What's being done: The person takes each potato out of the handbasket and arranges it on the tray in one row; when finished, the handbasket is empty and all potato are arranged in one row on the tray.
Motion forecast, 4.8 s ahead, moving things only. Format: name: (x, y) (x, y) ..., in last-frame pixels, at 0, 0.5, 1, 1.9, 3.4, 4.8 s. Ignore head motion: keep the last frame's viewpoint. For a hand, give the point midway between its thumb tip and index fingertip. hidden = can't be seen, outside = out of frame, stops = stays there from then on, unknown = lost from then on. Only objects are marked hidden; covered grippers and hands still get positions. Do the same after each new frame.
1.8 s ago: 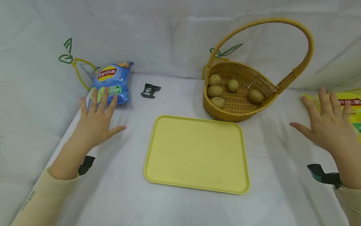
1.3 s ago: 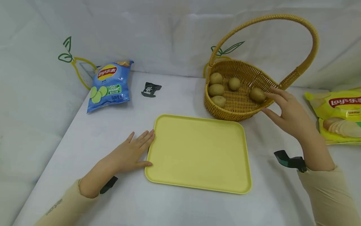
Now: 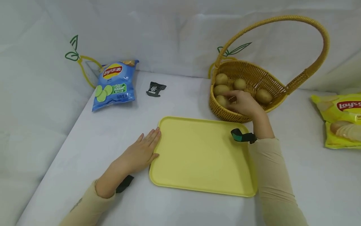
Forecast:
yellow-brown potato: (222, 101) (223, 92) (202, 102) (170, 122) (166, 125) (166, 125)
right hand: (229, 101) (230, 93) (208, 102) (174, 122) (202, 97) (228, 89)

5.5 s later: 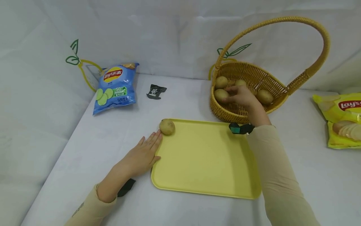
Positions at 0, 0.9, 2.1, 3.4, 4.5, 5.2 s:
yellow-brown potato: (222, 95) (218, 94) (183, 123) stops
right hand: (228, 95) (224, 94) (188, 122) (194, 118) (238, 95) (262, 89)

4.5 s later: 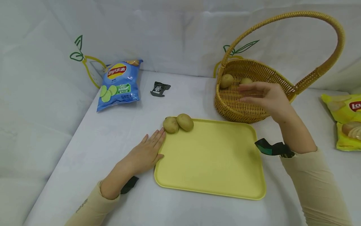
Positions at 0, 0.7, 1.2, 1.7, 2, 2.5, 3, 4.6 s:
yellow-brown potato: (271, 96) (271, 96) (271, 95) (265, 97) (262, 95) (256, 94) (248, 94) (202, 123)
right hand: (245, 94) (269, 88) (273, 90) (269, 92) (267, 92) (263, 92) (257, 93) (207, 121)

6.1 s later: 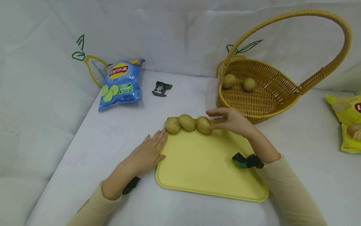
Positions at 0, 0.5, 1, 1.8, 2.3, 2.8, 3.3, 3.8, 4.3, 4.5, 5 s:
yellow-brown potato: (249, 84) (249, 84) (249, 84) (249, 84) (248, 85) (244, 84) (244, 72) (245, 85) (233, 118) (227, 125) (221, 129)
right hand: (213, 120) (225, 100) (243, 79) (256, 73) (251, 81) (248, 79) (249, 67) (251, 83) (240, 117) (233, 123) (226, 127)

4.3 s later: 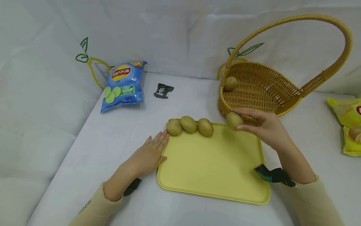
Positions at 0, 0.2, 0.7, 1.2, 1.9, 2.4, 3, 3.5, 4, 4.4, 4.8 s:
yellow-brown potato: (235, 121) (228, 127) (223, 131) stops
right hand: (241, 120) (234, 125) (228, 129) (227, 130) (226, 130) (227, 131) (242, 104) (245, 79) (247, 75) (247, 72) (240, 78)

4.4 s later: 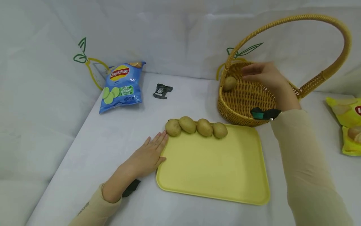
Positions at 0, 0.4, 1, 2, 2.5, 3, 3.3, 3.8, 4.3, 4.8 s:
yellow-brown potato: (229, 83) (229, 83) (229, 84) (238, 74) (245, 85) (243, 108) (237, 121) (236, 132) (238, 136) hidden
right hand: (246, 72) (239, 78) (232, 82) (244, 70) (251, 83) (252, 109) (247, 121) (244, 132) (244, 137) unknown

